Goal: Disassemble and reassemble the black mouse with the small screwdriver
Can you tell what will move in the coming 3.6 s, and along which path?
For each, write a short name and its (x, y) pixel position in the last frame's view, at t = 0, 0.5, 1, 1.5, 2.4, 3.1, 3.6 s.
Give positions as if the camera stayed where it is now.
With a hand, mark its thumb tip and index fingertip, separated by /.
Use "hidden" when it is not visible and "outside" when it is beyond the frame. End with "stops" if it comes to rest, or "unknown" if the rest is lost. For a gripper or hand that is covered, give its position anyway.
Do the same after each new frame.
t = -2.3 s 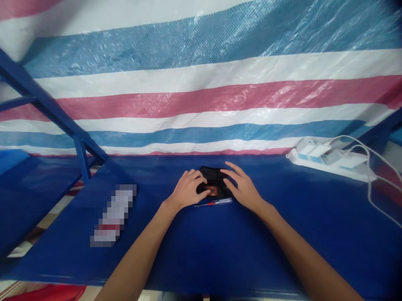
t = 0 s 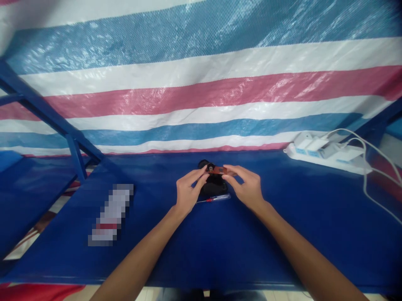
small orange and green circuit board: (217, 170) (216, 171) (215, 172) (215, 171) (212, 176) (209, 187) (209, 185)
black mouse top shell: (208, 166) (208, 166) (208, 166) (208, 166) (208, 166) (211, 170) (220, 165)
left hand: (207, 177)/(209, 168) (211, 177)/(210, 165) (210, 178)/(207, 166) (209, 177)/(207, 164) (205, 181)/(207, 173) (205, 190)/(203, 185) (206, 186)/(206, 180)
right hand: (225, 174)/(223, 169) (224, 173)/(226, 183) (224, 173)/(221, 178) (221, 177)/(221, 166) (226, 169)/(225, 181) (226, 172)/(223, 175) (229, 169)/(227, 167)

